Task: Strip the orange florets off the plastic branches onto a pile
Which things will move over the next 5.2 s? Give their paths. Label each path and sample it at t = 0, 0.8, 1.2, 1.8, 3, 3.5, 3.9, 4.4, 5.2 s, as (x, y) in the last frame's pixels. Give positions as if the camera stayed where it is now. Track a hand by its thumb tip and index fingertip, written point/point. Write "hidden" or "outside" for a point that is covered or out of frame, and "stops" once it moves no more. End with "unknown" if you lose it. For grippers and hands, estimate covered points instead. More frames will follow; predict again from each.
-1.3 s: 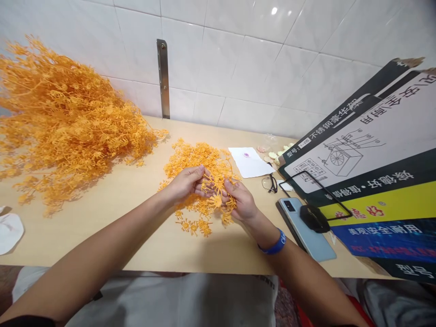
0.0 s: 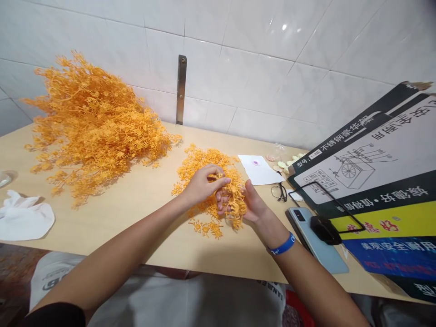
orange plastic branch with florets: (232, 195) (234, 192) (235, 191) (236, 190) (242, 186) (239, 184) (239, 191) (244, 198) (232, 189)
left hand: (233, 179)/(224, 181) (237, 182)/(239, 185) (230, 172)/(242, 181) (222, 164)/(233, 179) (220, 165)/(227, 168) (235, 183)/(237, 171) (220, 166)/(238, 174) (214, 170)/(233, 175) (227, 172)/(242, 174)
right hand: (247, 180)/(225, 195) (233, 185)/(229, 196) (229, 186)/(229, 200) (232, 185)/(228, 197) (236, 176)/(233, 184) (230, 183)/(227, 186) (232, 192)/(230, 201) (242, 202)/(242, 209) (221, 194)/(225, 202)

